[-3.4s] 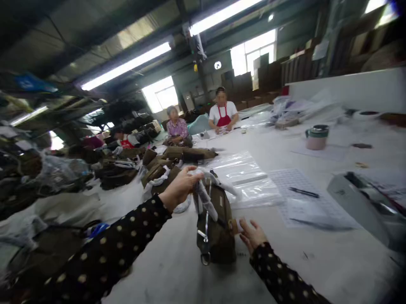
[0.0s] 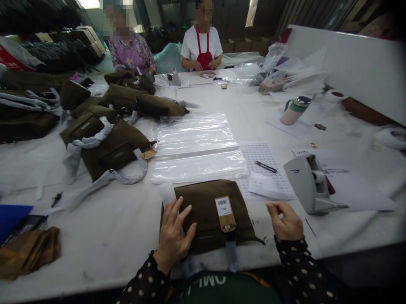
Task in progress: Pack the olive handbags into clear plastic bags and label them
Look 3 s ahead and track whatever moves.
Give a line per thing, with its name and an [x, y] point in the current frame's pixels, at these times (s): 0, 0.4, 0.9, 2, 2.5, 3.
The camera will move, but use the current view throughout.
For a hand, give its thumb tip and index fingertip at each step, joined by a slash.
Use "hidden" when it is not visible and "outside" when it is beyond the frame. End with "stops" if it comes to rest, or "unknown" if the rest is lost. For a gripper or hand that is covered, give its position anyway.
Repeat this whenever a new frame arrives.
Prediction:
olive handbag with wrapped handles: [208, 216] [207, 215] [206, 215] [208, 207] stops
left hand: [191, 224]/[192, 208] [191, 223]/[194, 211] [189, 222]/[190, 211] [165, 210]/[167, 194] [183, 166]/[180, 168] [173, 166]/[175, 167]
right hand: [268, 204]/[267, 206] [240, 215]/[237, 214] [279, 206]/[278, 204] [232, 214]/[233, 185] [208, 167]/[208, 164] [216, 155]/[215, 159]

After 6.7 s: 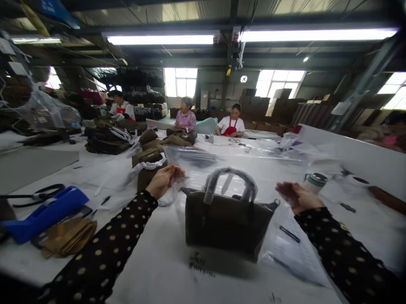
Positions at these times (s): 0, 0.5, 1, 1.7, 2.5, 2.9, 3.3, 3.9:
olive handbag with wrapped handles: [227, 223] [217, 230] [219, 235] stops
clear plastic bag: [228, 203] [214, 250] [229, 260] [229, 260] [229, 260] [229, 260] [229, 260] [220, 257]
small white label sheet: hidden hidden [287, 244] [291, 242] [286, 247] [283, 240] [282, 237] hidden
left hand: [177, 165]/[179, 170] [181, 247]/[177, 254] unknown
right hand: [289, 183]/[287, 184] [279, 267]/[271, 283] [303, 255]/[302, 244] [301, 240]/[299, 230] [289, 242]/[288, 241] [291, 243]/[290, 240] [314, 240]/[317, 241] [258, 209]/[259, 214]

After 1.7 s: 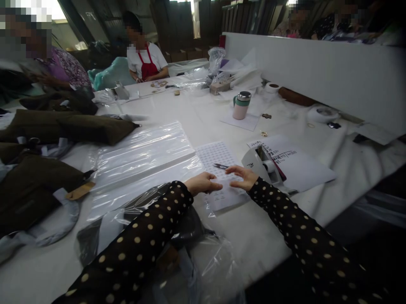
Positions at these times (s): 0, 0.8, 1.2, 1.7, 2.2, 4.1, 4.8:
olive handbag with wrapped handles: [149, 232] [149, 232] [149, 232] [149, 232] [149, 232] hidden outside
clear plastic bag: [168, 249] [168, 249] [168, 249] [168, 249] [156, 257] [91, 275] [128, 228]
small white label sheet: [223, 190] [219, 198] [216, 194] [216, 188] hidden hidden hidden
left hand: [225, 188]/[219, 188] [220, 192]/[222, 181] [214, 189]/[218, 179] [210, 179]/[212, 172] [136, 303]/[151, 284] unknown
right hand: [230, 184]/[228, 173] [221, 192]/[221, 190] [222, 193]/[221, 192] [239, 182]/[242, 181] [147, 206]/[162, 203] unknown

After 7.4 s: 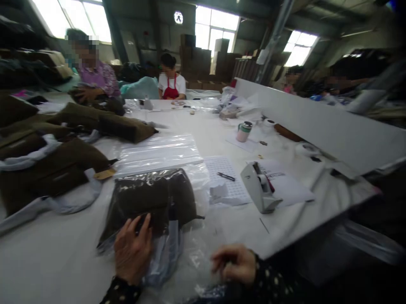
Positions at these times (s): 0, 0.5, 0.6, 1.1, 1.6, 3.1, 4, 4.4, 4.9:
olive handbag with wrapped handles: [151, 207] [153, 204] [152, 205] [158, 202] [152, 202] [152, 224] [155, 211] [155, 211] [154, 220]
clear plastic bag: [159, 232] [166, 223] [164, 224] [164, 225] [154, 225] [150, 236] [156, 223] [156, 223] [156, 231]
left hand: [152, 231]/[151, 214] [152, 228]/[151, 213] [152, 229]/[151, 213] [151, 230]/[140, 218] [146, 234]/[135, 222] [145, 269]/[141, 246] [145, 254]/[139, 233] [146, 252]/[139, 232] [144, 255]/[134, 236]
right hand: [227, 271]/[217, 255] [283, 192]/[287, 188] [292, 197]/[292, 197] [255, 204]/[261, 206] [142, 219]/[147, 208] [173, 241]/[179, 233] [283, 190]/[284, 187] [285, 211]/[291, 218] [159, 238]/[170, 230]

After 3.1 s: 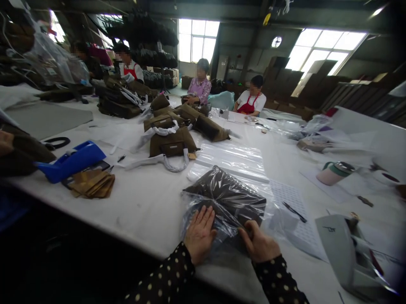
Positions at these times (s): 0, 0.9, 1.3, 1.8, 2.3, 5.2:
olive handbag with wrapped handles: [225, 205] [224, 197] [225, 197] [224, 203] [222, 203] hidden
olive handbag with metal plate: [171, 143] [171, 143] [171, 143] [171, 143] [171, 143] [223, 274]
left hand: [216, 233]/[218, 215] [210, 224]/[212, 206] [212, 223]/[213, 205] [212, 224]/[212, 205] [199, 223]/[198, 207] unknown
right hand: [241, 228]/[244, 227] outside outside [243, 217]/[248, 218] [241, 190]/[243, 181] [321, 280]/[286, 252]

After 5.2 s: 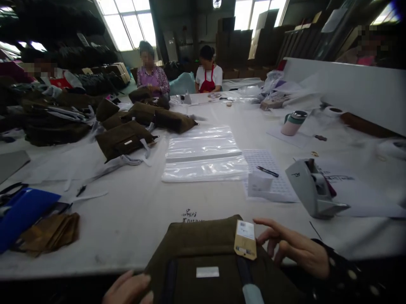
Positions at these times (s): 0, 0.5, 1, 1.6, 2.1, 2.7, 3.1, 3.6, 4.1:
olive handbag with metal plate: [213, 262] [228, 257] [212, 252] [208, 214] [206, 212] [207, 208] stops
right hand: [279, 238]/[254, 221] [244, 233]/[242, 223] [242, 221]/[239, 216] [233, 211]/[239, 191] [211, 207]/[208, 188] [220, 155]/[217, 155] [214, 171]/[213, 167] [216, 164]/[217, 168] [213, 157]/[214, 156]

